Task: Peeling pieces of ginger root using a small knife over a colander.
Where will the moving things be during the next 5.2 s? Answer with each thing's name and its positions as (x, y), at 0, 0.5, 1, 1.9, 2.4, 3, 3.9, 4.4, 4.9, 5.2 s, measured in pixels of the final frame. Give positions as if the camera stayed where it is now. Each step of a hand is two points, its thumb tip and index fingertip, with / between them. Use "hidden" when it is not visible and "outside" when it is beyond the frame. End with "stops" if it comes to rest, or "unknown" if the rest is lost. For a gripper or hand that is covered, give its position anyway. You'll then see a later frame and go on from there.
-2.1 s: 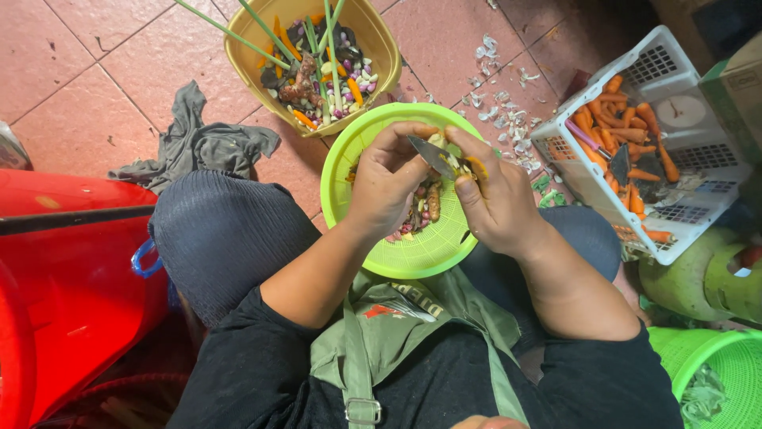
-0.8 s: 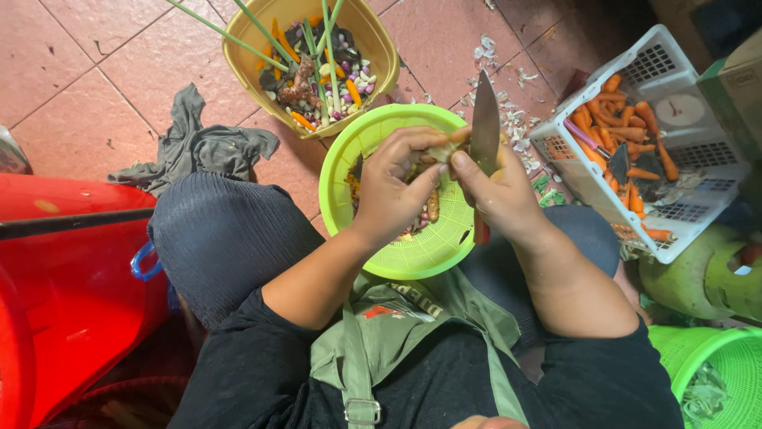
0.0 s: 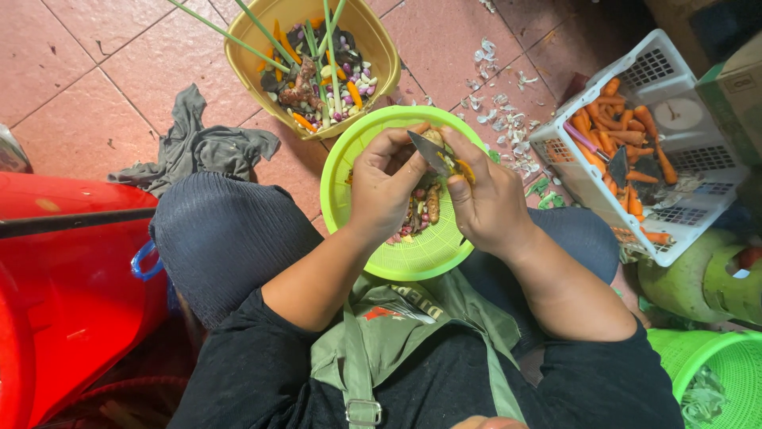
small knife with red handle: (445, 168) (470, 148) (448, 165) (461, 158) (442, 172) (442, 169) (458, 150) (454, 152) stops
piece of ginger root: (430, 143) (432, 152) (427, 138) (443, 160) (430, 145) (434, 151) (441, 151) (432, 142) stops
left hand: (424, 155)/(423, 132) (436, 164)/(439, 136) (424, 154)/(417, 113) (446, 178)/(444, 149) (428, 164)/(424, 131) (433, 166)/(433, 142) (443, 169)/(441, 141) (429, 154)/(430, 123) stops
right hand: (447, 173)/(449, 129) (484, 148)/(458, 130) (454, 171)/(447, 130) (474, 155)/(460, 139) (446, 176)/(448, 132) (445, 175)/(452, 139) (467, 157)/(454, 130) (464, 158)/(462, 118) (459, 160)/(459, 121) (458, 160)/(458, 121)

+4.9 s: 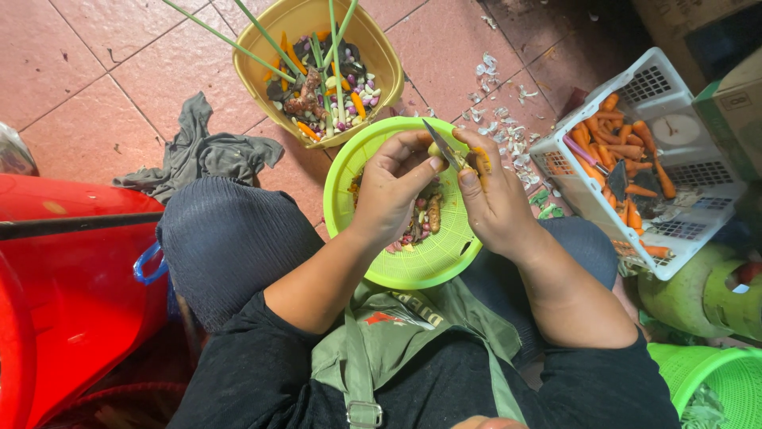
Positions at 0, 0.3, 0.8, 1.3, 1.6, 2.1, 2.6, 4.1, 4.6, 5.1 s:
small knife with red handle: (455, 162) (455, 163) (454, 164) (453, 165) (454, 165) (443, 178) (437, 180) (461, 162) (442, 177) (453, 164)
piece of ginger root: (436, 153) (436, 153) (434, 153) (434, 154) (433, 154) (432, 150) (430, 151) (432, 148) (434, 156) (435, 174)
left hand: (434, 162)/(433, 137) (433, 161)/(433, 138) (431, 161)/(432, 140) (430, 159)/(433, 139) (423, 154)/(431, 132) (421, 156)/(427, 136) (417, 159)/(420, 142) (433, 159)/(432, 133) (439, 173)/(434, 149) (445, 179)/(442, 161)
right hand: (462, 169)/(462, 131) (461, 169)/(461, 131) (459, 171)/(459, 132) (460, 171)/(460, 133) (460, 172)/(465, 129) (443, 184)/(449, 136) (437, 188)/(443, 137) (467, 170)/(475, 131) (442, 183)/(450, 142) (462, 171)/(459, 149)

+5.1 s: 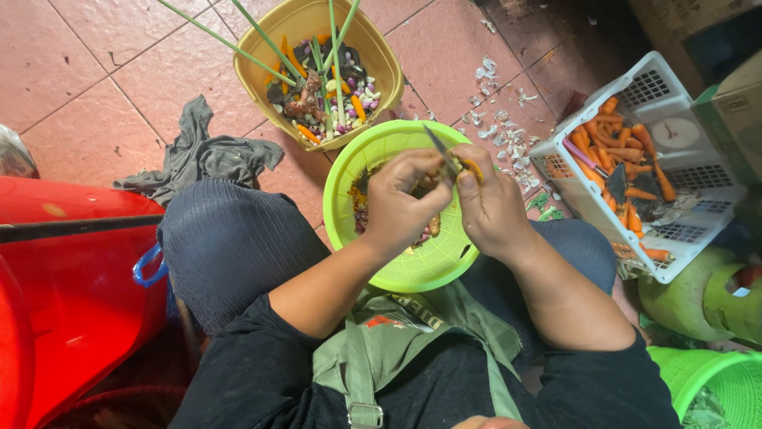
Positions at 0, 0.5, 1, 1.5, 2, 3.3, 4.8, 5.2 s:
small knife with red handle: (452, 166) (483, 156) (444, 172) (444, 171) (477, 165) (501, 164) (432, 182) (432, 175)
piece of ginger root: (435, 175) (440, 154) (433, 157) (433, 162) (443, 175) (442, 152) (429, 179) (430, 177)
left hand: (444, 181)/(441, 162) (432, 161)/(438, 137) (429, 163)/(434, 141) (435, 171)/(431, 153) (440, 171)/(452, 158) (438, 151)/(443, 133) (414, 149)/(417, 163) (418, 151)/(421, 163)
right hand: (461, 172)/(458, 151) (487, 158)/(481, 128) (448, 179)/(456, 145) (451, 175)/(450, 146) (459, 162)/(449, 152) (496, 141)/(470, 137) (438, 187)/(436, 160) (441, 180)/(435, 160)

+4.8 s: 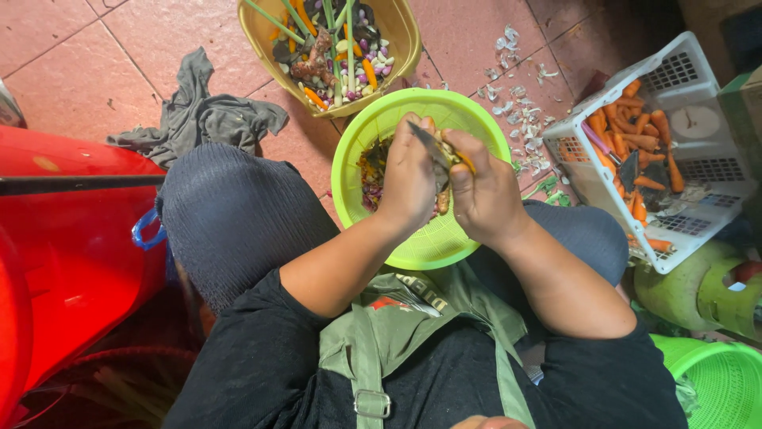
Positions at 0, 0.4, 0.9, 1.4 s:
small knife with red handle: (444, 158) (444, 151) (495, 148) (451, 153)
piece of ginger root: (439, 155) (440, 153) (451, 142) (428, 130)
left hand: (426, 121)/(428, 137) (430, 124)/(432, 137) (435, 104)/(452, 122) (402, 106)/(416, 106)
right hand: (450, 165)/(450, 134) (454, 157)/(448, 135) (526, 122)/(470, 115) (452, 165)/(450, 121)

